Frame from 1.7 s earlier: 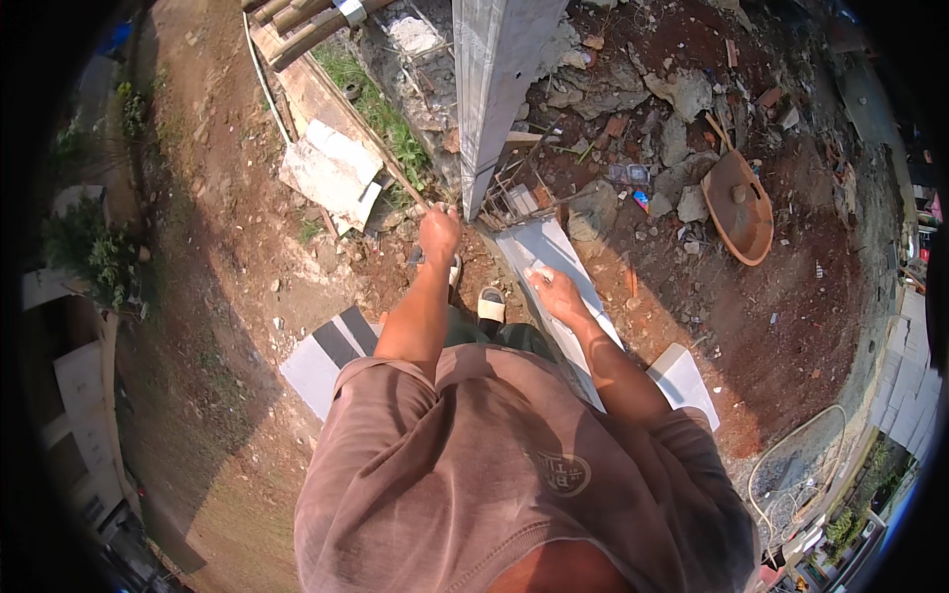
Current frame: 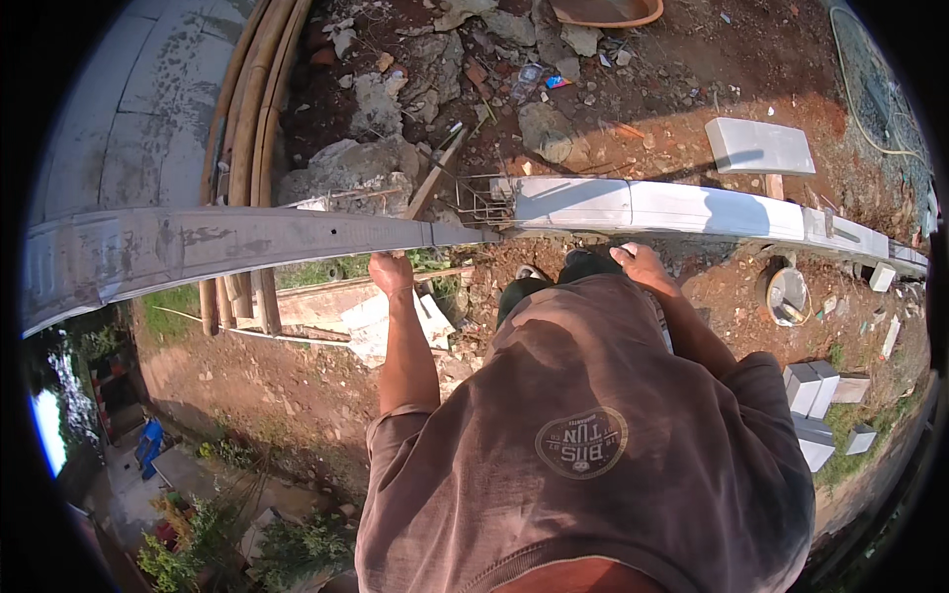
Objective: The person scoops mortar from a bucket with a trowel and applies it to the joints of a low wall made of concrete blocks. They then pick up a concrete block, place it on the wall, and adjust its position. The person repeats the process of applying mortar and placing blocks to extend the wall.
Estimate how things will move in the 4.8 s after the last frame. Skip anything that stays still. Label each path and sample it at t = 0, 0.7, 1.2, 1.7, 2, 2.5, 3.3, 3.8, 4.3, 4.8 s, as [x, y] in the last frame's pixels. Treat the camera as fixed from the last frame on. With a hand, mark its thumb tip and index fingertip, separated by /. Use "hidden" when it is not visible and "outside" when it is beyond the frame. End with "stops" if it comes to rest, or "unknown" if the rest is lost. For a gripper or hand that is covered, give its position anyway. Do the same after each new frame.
thin mason's string line: hidden hidden [618, 212] [618, 212] [618, 212] [618, 212] [604, 214] [621, 220] [608, 212] [590, 215]
left hand: [394, 247]/[387, 244] [386, 240]/[385, 249] [378, 252]/[378, 264] [378, 261]/[377, 273] [380, 262]/[376, 266] [376, 276]/[373, 279] [455, 287]/[460, 289] [470, 251]/[477, 251] [468, 239]/[475, 239] [471, 236]/[474, 231]
right hand: [613, 251]/[621, 253] [508, 233]/[535, 192] [500, 230]/[530, 188] [500, 237]/[523, 190] unknown

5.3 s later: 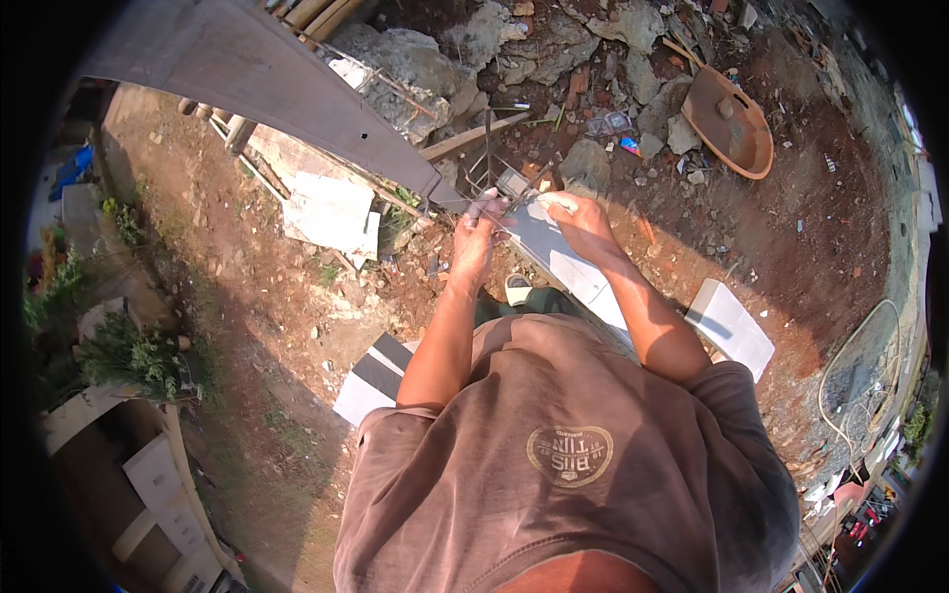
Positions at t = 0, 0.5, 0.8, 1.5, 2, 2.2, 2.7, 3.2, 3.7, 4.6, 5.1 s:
thin mason's string line: [552, 271] [561, 261] [557, 254] [598, 286] [567, 299] [567, 299] hidden hidden hidden hidden hidden
left hand: [494, 205]/[494, 194] [520, 200]/[527, 194] [522, 199]/[528, 195] [512, 196]/[514, 186] [444, 241]/[442, 225] [376, 243]/[380, 242] [364, 254]/[364, 257] [354, 188]/[353, 184] [395, 226]/[389, 228] [557, 306]/[549, 291] [650, 446]/[650, 429]
right hand: [551, 207]/[548, 199] [541, 230]/[544, 228] [526, 182]/[530, 179] [523, 204]/[523, 195] [690, 205]/[689, 199] [716, 321]/[711, 320] [635, 451]/[629, 450] [533, 442]/[522, 441] [571, 468]/[562, 466] [602, 489]/[591, 483] [439, 423]/[436, 422]

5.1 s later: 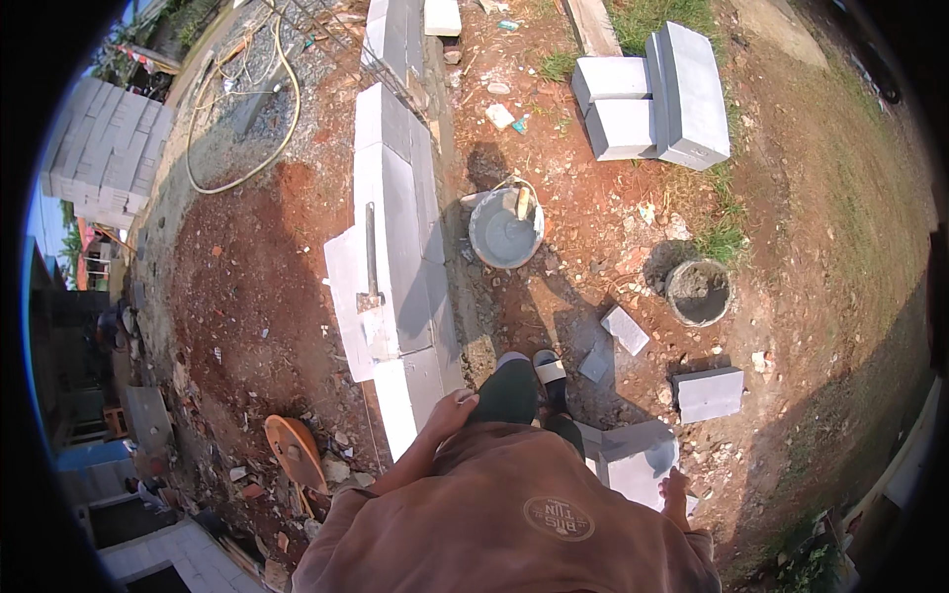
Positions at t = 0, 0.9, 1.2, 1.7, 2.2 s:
left hand: [475, 401]/[469, 396] [472, 158]/[476, 167] [477, 89]/[479, 100] [438, 125]/[436, 137] [442, 57]/[439, 65]
right hand: [654, 474]/[657, 473] [683, 241]/[679, 246] [681, 183]/[682, 192] [636, 22]/[641, 29] outside

